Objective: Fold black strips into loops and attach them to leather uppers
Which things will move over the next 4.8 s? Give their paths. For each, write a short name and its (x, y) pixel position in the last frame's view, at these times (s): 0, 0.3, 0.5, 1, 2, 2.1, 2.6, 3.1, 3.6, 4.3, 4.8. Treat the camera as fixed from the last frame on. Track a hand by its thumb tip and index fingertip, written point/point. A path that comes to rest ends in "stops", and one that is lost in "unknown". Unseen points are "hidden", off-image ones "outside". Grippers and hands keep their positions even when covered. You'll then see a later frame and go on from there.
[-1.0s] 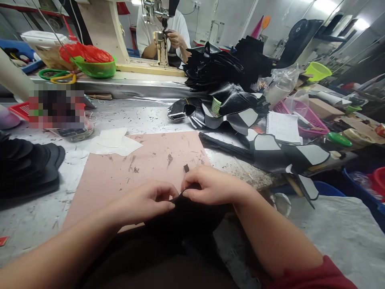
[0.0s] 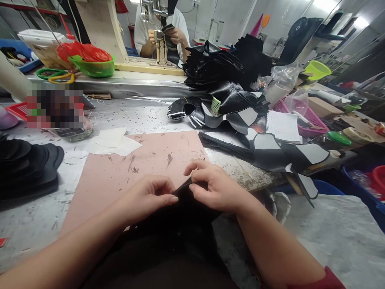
black leather upper: (180, 215) (180, 216) (179, 218) (179, 213) (176, 206) (176, 205) (174, 207) (172, 207) stops
black strip: (183, 186) (185, 187) (186, 187) (190, 182) (196, 171) (198, 168) (190, 165) (191, 165) (183, 167) (188, 165) (190, 163)
left hand: (182, 197)/(171, 201) (182, 199)/(178, 201) (185, 197)/(179, 198) (188, 190)/(188, 193) (186, 179)/(185, 183) (187, 177)/(184, 181) (184, 178)/(191, 179) (188, 180)/(179, 188) (184, 180)/(186, 184) (183, 173)/(183, 176) (184, 172)/(183, 175)
right hand: (193, 186)/(199, 195) (194, 187)/(200, 197) (193, 188)/(198, 197) (196, 188)/(199, 194) (198, 180)/(201, 185) (199, 179)/(199, 183) (195, 179)/(196, 187) (193, 179)/(198, 184) (191, 179)/(196, 185) (190, 175)/(195, 180) (188, 172)/(194, 178)

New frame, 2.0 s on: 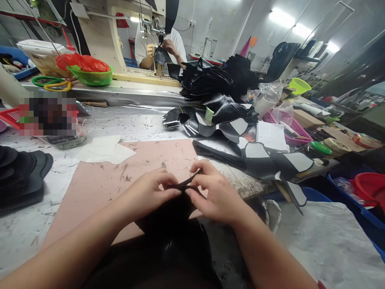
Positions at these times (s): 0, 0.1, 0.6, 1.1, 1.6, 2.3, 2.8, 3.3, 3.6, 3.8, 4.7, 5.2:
black leather upper: (170, 217) (169, 216) (167, 218) (166, 218) (162, 217) (164, 214) (164, 215) (169, 214) (167, 213) (160, 216) (133, 103) (133, 103)
black strip: (188, 181) (190, 178) (182, 174) (183, 174) (176, 177) (181, 174) (183, 173) (182, 172) (181, 170) (175, 178) hidden hidden
left hand: (179, 189)/(177, 193) (179, 186)/(177, 191) (177, 188)/(183, 188) (181, 190)/(172, 198) (177, 189)/(178, 194) (176, 183)/(176, 185) (177, 181)/(176, 184) (173, 182)/(171, 189) (174, 184)/(169, 189) (163, 184)/(169, 189) unknown
right hand: (190, 190)/(193, 194) (191, 189)/(191, 192) (187, 189)/(188, 197) (185, 189)/(190, 194) (183, 189)/(188, 195) (183, 184)/(187, 189) (181, 182)/(186, 187) (178, 181)/(183, 186) (176, 179)/(182, 184) (175, 205)/(174, 205) (175, 105)/(172, 100) (210, 148)/(207, 149)

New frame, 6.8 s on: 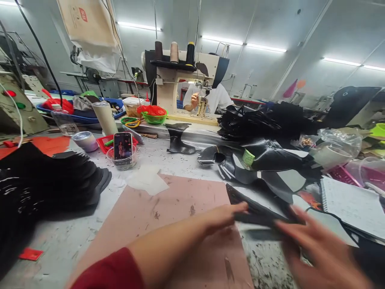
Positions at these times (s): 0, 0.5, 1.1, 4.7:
long black strip: (260, 218) (179, 255) (184, 255) hidden
left hand: (244, 214)/(246, 220) (157, 256)/(159, 245) (175, 251)/(177, 255) unknown
right hand: (270, 241)/(262, 232) (195, 279)/(182, 260) (196, 261)/(189, 252) (256, 195)/(258, 192)

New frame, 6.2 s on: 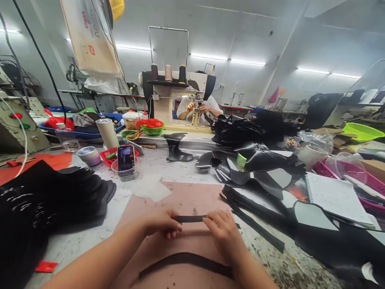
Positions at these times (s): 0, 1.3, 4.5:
black strip: (192, 218) (194, 209) (196, 274)
black leather upper with white patch: (268, 178) hidden (265, 214)
left hand: (184, 228)/(179, 229) (175, 219)/(179, 216) (175, 286)/(183, 281)

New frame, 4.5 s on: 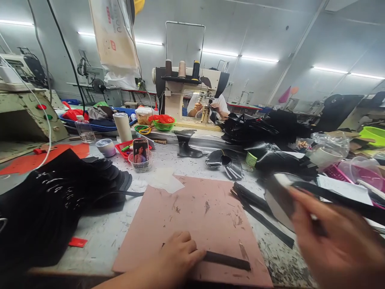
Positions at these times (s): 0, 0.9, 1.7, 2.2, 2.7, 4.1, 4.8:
black strip: (212, 257) (205, 250) (207, 253) (209, 254) (204, 253) (199, 254) (165, 248)
black leather upper with white patch: (295, 201) (222, 204) (196, 197) (195, 208) (193, 205) (187, 212) (190, 225)
left hand: (193, 265)/(200, 262) (194, 254)/(195, 253) unknown
right hand: (283, 206)/(277, 187) (228, 187)/(214, 178) (192, 214)/(188, 214) (226, 206)/(235, 204) (225, 183)/(224, 190) (221, 192)/(225, 211) (217, 223)/(216, 226)

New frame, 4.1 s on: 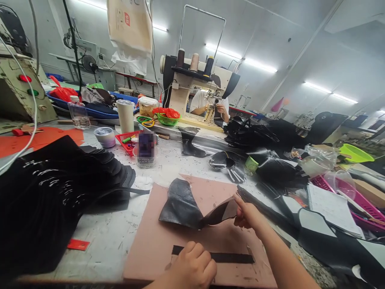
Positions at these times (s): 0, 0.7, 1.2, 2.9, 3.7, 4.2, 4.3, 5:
black strip: (214, 257) (177, 251) (216, 257) (193, 255) (190, 244) stops
black leather upper with white patch: (197, 213) (203, 227) (265, 151) hidden hidden (225, 228) (226, 228) (218, 218)
left hand: (211, 265)/(206, 271) (211, 264)/(205, 272) (211, 272)/(209, 271) (188, 272)/(191, 267) (191, 271)/(192, 264) (192, 269)/(193, 262) (192, 271)/(193, 263) (199, 270)/(196, 259)
right hand: (233, 195)/(238, 214) (234, 227)/(232, 230) (251, 150)/(252, 155) unknown

